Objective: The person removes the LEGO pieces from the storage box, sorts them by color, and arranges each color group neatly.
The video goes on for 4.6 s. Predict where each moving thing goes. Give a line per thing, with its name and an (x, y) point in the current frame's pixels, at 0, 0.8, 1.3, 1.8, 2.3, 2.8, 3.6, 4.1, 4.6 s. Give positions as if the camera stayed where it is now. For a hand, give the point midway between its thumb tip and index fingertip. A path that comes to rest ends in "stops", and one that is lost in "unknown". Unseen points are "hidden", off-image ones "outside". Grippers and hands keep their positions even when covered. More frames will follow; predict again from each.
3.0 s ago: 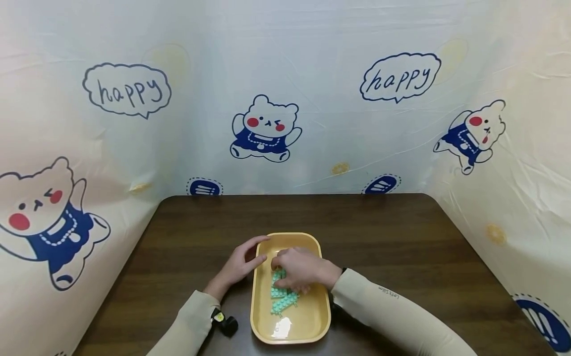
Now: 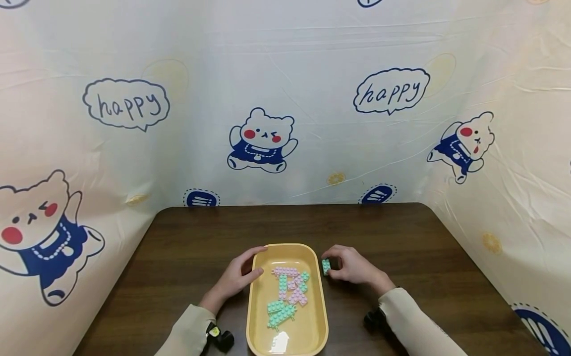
right hand: (317, 266) (315, 269) (315, 270) (316, 268) (309, 255) (282, 269) (275, 282) stops

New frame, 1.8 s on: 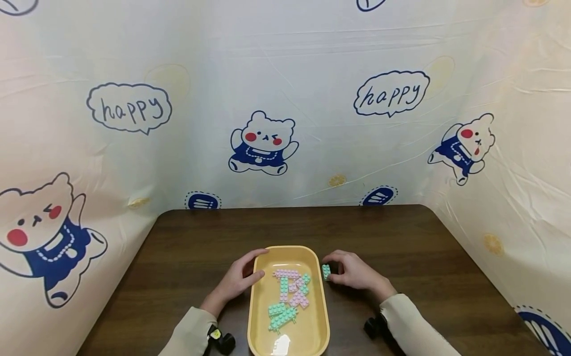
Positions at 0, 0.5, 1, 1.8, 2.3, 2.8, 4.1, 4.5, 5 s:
mint green rectangular LEGO brick: (284, 285) (284, 285) (284, 285) (283, 285) (284, 285) (283, 284) (289, 266) (299, 259) (316, 252)
right hand: (318, 270) (310, 257) (283, 271) (276, 284) (274, 286) (274, 286) (279, 267) (289, 260) (305, 254)

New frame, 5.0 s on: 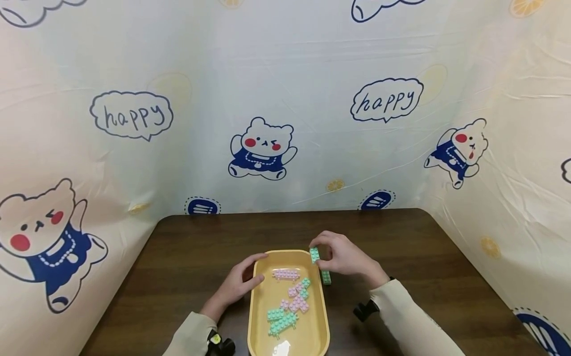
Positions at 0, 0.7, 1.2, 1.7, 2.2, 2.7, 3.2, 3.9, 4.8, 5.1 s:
mint green rectangular LEGO brick: (315, 254) (333, 263) (338, 271) (337, 274) (337, 275) (337, 275) (336, 274) hidden (335, 275) (335, 275)
right hand: (305, 257) (325, 263) (329, 272) (328, 273) (328, 275) (328, 275) (328, 275) (289, 270) (262, 296) (258, 302)

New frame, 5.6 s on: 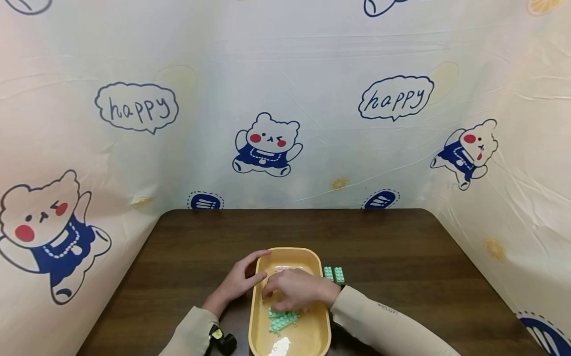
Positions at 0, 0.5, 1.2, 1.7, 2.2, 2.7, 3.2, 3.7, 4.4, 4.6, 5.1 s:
mint green rectangular LEGO brick: (277, 312) (276, 313) (275, 311) (276, 311) (275, 307) (285, 282) (301, 268) (319, 257) (338, 255) (343, 257) (351, 264)
right hand: (259, 305) (260, 306) (261, 310) (262, 313) (261, 310) (272, 285) (287, 269) (305, 258) (326, 256) (331, 258) (339, 264)

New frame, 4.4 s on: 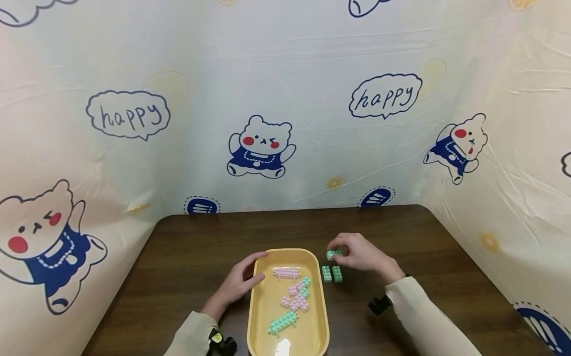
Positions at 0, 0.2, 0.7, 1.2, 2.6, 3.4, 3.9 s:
mint green rectangular LEGO brick: (335, 254) (340, 256) (348, 262) (351, 266) (350, 269) hidden hidden
right hand: (322, 256) (327, 257) (336, 263) (339, 267) (339, 270) (314, 261) (299, 281)

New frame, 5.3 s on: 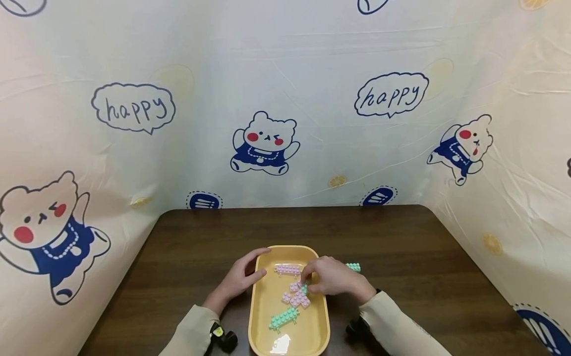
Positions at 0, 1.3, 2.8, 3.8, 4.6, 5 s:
small mint green square LEGO brick: (305, 289) (305, 290) (305, 290) (309, 275) (325, 263) (342, 262)
right hand: (297, 287) (297, 290) (298, 292) (302, 276) (318, 263) (336, 263)

